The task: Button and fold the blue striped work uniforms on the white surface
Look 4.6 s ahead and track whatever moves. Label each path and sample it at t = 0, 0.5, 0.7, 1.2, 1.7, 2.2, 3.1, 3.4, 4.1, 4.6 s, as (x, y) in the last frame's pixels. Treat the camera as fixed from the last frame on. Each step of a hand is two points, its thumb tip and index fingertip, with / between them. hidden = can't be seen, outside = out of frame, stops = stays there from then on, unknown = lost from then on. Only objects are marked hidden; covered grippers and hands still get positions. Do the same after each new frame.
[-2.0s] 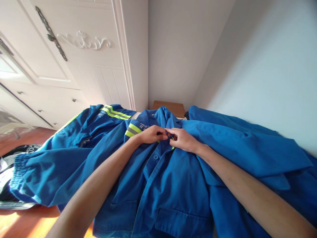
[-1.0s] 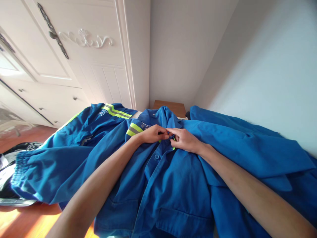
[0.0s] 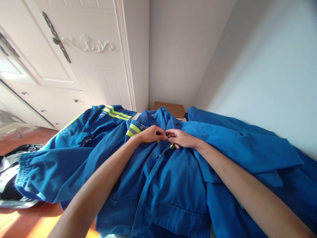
left hand: (168, 139)/(166, 140) (167, 140)/(166, 139) (168, 143)/(167, 140) (166, 143)/(169, 141) (166, 142)/(167, 142) (166, 141)/(169, 141) (168, 140)/(166, 140) (168, 140)/(168, 140) (168, 140)/(166, 141) (168, 138)/(169, 133)
right hand: (167, 140)/(163, 135) (167, 141)/(163, 136) (167, 141)/(163, 134) (166, 140)/(164, 133) (167, 137)/(166, 127) (169, 136)/(168, 126) (168, 137)/(166, 124) (168, 137)/(165, 125) (168, 136)/(165, 128) (170, 134)/(167, 127)

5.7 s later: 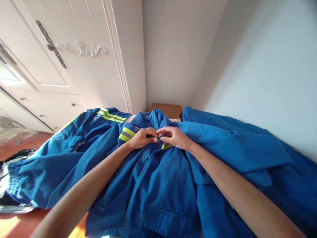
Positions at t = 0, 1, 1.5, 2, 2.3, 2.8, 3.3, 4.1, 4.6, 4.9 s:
blue work jacket with reflective stripes: (148, 169) (146, 170) (145, 169) (147, 166) (145, 163) (143, 175) (142, 181) (140, 188) (137, 192) (138, 191)
left hand: (159, 140)/(158, 140) (147, 133)/(149, 133) (123, 117)/(126, 119) (141, 123)/(138, 119) (123, 108)/(125, 109) (113, 99)/(120, 101) (131, 111)/(129, 101) (103, 110)/(109, 111) (102, 122)/(112, 117) (128, 130)/(128, 121)
right hand: (160, 140)/(156, 134) (170, 134)/(163, 124) (169, 135)/(162, 125) unknown

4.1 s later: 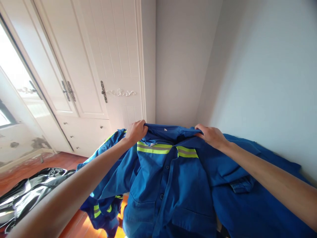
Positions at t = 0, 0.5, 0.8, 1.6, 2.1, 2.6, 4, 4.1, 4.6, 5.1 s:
left hand: (145, 126)/(146, 127) (143, 133)/(146, 131) (158, 138)/(156, 133) (155, 140)/(151, 141) (167, 141)/(166, 134) (165, 123)/(164, 127) (155, 124)/(155, 121) (156, 124)/(155, 121) (154, 124)/(155, 125) (160, 124)/(161, 123)
right hand: (195, 133)/(195, 130) (189, 134)/(186, 130) (180, 137)/(178, 133) (191, 148)/(189, 143) (192, 138)/(184, 134) (185, 138)/(182, 131) (163, 130)/(164, 128) (157, 134)/(159, 131) (159, 130)/(161, 129) (161, 136)/(160, 131)

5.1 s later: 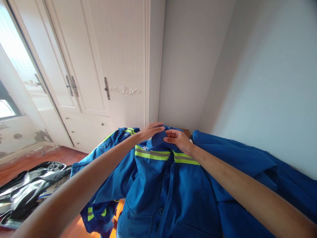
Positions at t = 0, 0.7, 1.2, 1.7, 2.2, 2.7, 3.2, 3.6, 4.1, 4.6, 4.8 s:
blue work jacket with reflective stripes: (167, 186) (166, 186) (166, 176) (164, 178) (164, 179) (164, 180) stops
left hand: (164, 126)/(164, 125) (163, 128)/(157, 127) (154, 120)/(149, 121) (158, 128)/(158, 125) (164, 150)/(165, 144) (165, 148)/(165, 142) (165, 149)/(167, 145) (167, 139)/(165, 138) (163, 141)/(162, 139) (163, 136)/(164, 140) (168, 141)/(169, 144)

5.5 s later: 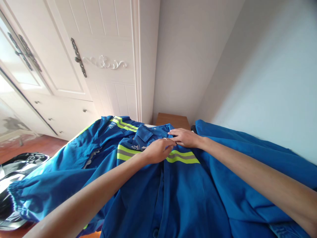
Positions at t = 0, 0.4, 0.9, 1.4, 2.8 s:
left hand: (172, 146)/(178, 146) (152, 139)/(163, 130) (156, 152)/(158, 144) (149, 134)/(151, 128) (155, 125)/(151, 125)
right hand: (175, 142)/(168, 142) (176, 141)/(169, 143) (179, 142)/(168, 141) (177, 141)/(168, 137) (166, 128)/(166, 124)

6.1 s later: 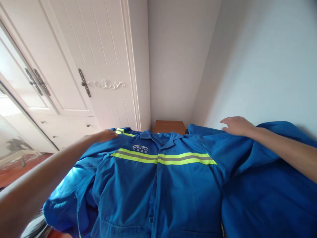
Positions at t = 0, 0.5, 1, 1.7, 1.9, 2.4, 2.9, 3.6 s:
blue work jacket with reflective stripes: (156, 190) (153, 183) (157, 184) stops
left hand: (115, 133)/(116, 135) (111, 130)/(106, 129) (137, 134)/(136, 129) (145, 134)/(144, 126) (149, 141)/(147, 135) (153, 136)/(151, 131) (151, 135)/(148, 129) (152, 135)/(148, 129)
right hand: (223, 127)/(221, 123) (213, 124)/(214, 124) (182, 132)/(179, 128) (168, 135)/(169, 128) (163, 139)/(164, 132) (160, 135)/(162, 130) (171, 131)/(171, 134) (170, 132)/(171, 130)

